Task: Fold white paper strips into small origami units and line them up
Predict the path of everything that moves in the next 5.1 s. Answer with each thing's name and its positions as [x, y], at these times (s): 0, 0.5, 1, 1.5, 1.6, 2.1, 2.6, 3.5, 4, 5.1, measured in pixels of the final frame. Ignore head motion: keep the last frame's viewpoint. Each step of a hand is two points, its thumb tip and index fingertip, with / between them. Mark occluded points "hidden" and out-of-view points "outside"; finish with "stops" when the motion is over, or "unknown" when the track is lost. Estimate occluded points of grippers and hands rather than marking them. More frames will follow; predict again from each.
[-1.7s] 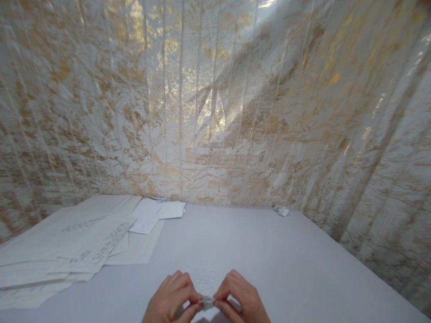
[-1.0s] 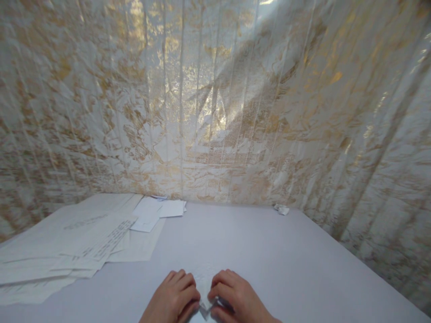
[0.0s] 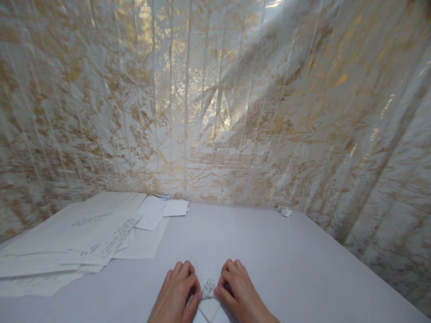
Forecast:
small folded white paper unit: [209, 300] [208, 302] [210, 300] [212, 291] [212, 292] [210, 304] [209, 296] [210, 295] [208, 296] [208, 287]
left hand: [198, 290]/[200, 297] [196, 295]/[198, 299] [196, 295]/[208, 281] [206, 289]/[202, 291] [207, 288]/[201, 292] [198, 315]/[201, 311] [199, 298]/[200, 302] [200, 300]/[208, 289] [205, 304]/[208, 295] [208, 288]/[203, 290]
right hand: [219, 290]/[217, 293] [212, 296]/[216, 293] [229, 299]/[216, 286] [218, 310]/[216, 294] [218, 300]/[218, 296] [214, 307]/[213, 303] [218, 295]/[218, 294] [224, 297]/[214, 285] [221, 306]/[209, 295] [214, 291]/[207, 296]

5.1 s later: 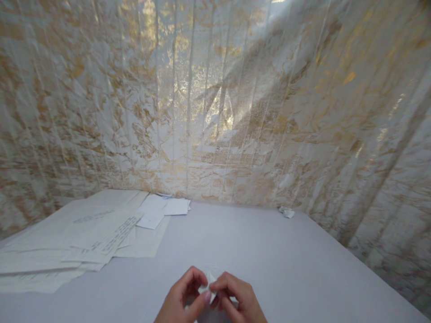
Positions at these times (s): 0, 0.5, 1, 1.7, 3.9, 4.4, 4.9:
small folded white paper unit: [209, 288] [211, 307] [210, 289] [212, 301] [209, 305] [210, 306] [212, 294]
left hand: [210, 289]/[204, 290] [218, 308]/[202, 306] [204, 301]/[209, 290] [211, 293]/[206, 299] unknown
right hand: [215, 292]/[209, 297] [208, 296]/[214, 301] [219, 287]/[213, 277] [217, 295]/[214, 306] [212, 312]/[215, 318] [212, 312]/[211, 291] [214, 299]/[213, 288]

